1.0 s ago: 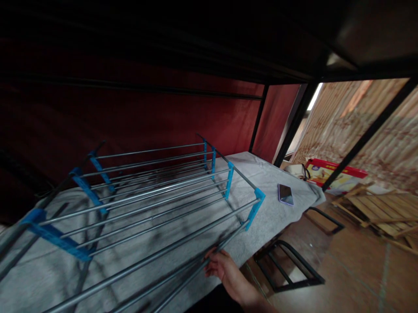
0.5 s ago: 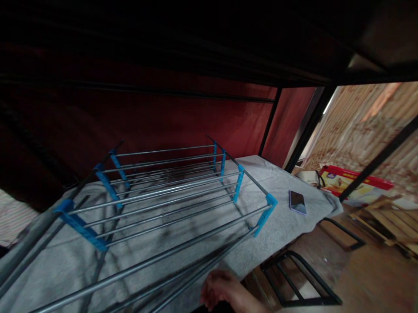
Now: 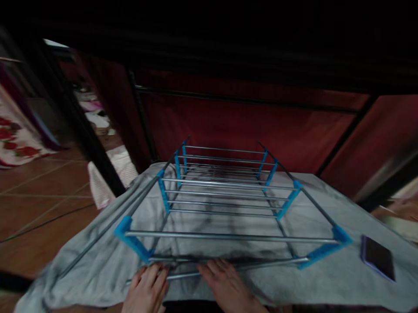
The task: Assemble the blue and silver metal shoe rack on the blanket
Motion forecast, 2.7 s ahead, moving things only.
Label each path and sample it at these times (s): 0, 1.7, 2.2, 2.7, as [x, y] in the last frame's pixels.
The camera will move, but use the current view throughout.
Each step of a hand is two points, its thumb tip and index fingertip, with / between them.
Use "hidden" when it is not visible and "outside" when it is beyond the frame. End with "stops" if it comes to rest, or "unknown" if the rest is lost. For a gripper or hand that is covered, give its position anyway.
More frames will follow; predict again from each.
silver metal rod: [219, 270] [196, 262] [199, 269] [212, 254]
right hand: [212, 282]/[197, 270] [142, 262]/[141, 258] [155, 255]/[147, 248] [154, 256]/[154, 255]

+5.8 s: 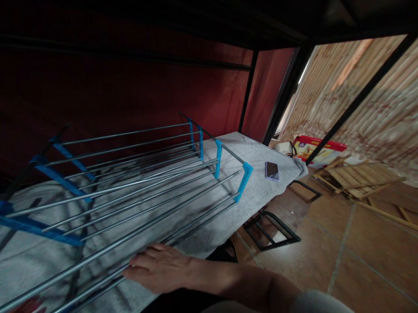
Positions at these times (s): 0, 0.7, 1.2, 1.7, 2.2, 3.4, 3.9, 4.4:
blue and silver metal shoe rack: [142, 189] [143, 186] [144, 184] [144, 185] [146, 186] [151, 193] stops
silver metal rod: [157, 254] [171, 240] [171, 237] [172, 238] [172, 238] [169, 245] [169, 247] [169, 249]
right hand: [136, 283]/[127, 277] [242, 208]/[236, 199] [237, 204]/[236, 199] [237, 204]/[236, 200] [238, 205]/[236, 201] [235, 205]/[235, 205] [236, 209]/[241, 211] unknown

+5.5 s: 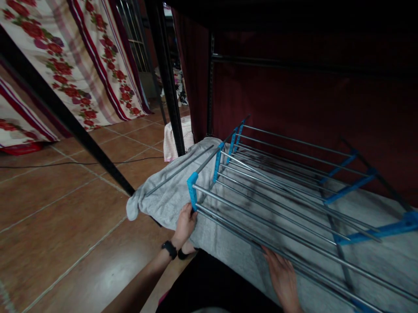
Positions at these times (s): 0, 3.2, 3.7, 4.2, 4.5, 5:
blue and silver metal shoe rack: [269, 191] [331, 197] [331, 197] [323, 191] [312, 186] [307, 184]
silver metal rod: [274, 184] [274, 184] [274, 184] [277, 184] [277, 177] [283, 176]
right hand: [266, 260]/[261, 249] outside outside [411, 214]/[400, 207] [402, 214]/[393, 205] [405, 213]/[393, 205]

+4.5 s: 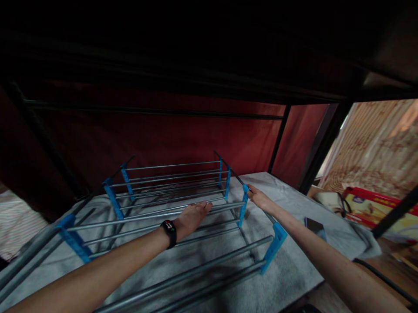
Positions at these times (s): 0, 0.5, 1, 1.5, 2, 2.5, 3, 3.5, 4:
left hand: [198, 213]/[212, 208] [194, 210]/[212, 199] [199, 205]/[213, 199] [199, 205]/[212, 200] [201, 207]/[215, 200] [191, 239]/[204, 228] [189, 221]/[193, 217] [190, 222]/[195, 216] [114, 237]/[122, 237]
right hand: [245, 192]/[242, 188] [245, 191]/[242, 188] [245, 191]/[241, 189] [246, 192]/[240, 189] [246, 192]/[240, 190] [247, 193]/[243, 189] [246, 192]/[242, 189] [245, 190]/[242, 190] [232, 200]/[227, 196]

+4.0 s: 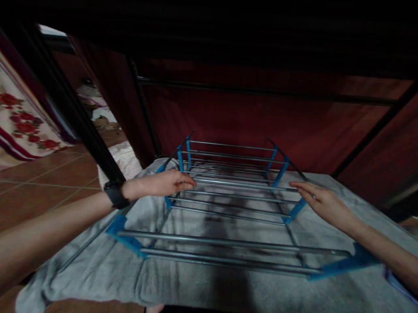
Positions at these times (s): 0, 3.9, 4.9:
left hand: [192, 189]/[194, 191] [251, 214]/[258, 207] [264, 208]/[265, 209]
right hand: [296, 192]/[286, 186] [292, 219]/[287, 211] [291, 211]/[287, 207]

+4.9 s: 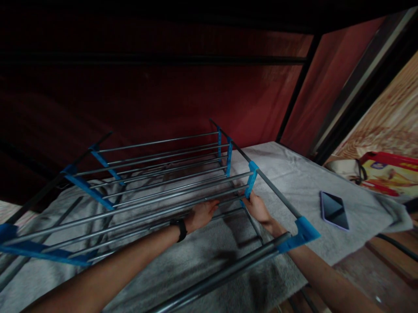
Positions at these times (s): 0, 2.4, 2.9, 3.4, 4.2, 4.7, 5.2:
blue and silver metal shoe rack: [170, 203] [160, 219] [149, 238] [151, 241] [154, 230] [156, 227] [153, 226]
left hand: [217, 207]/[221, 205] [271, 244]/[264, 248] [293, 242]/[291, 234] [291, 240]/[286, 236] [299, 244]/[289, 237] [296, 243]/[290, 238] [301, 268]/[289, 241]
right hand: [244, 198]/[241, 194] [314, 207]/[287, 204] [313, 229]/[286, 224] [310, 229]/[285, 224] [306, 225]/[283, 215] [304, 226]/[282, 217] [317, 231]/[284, 215]

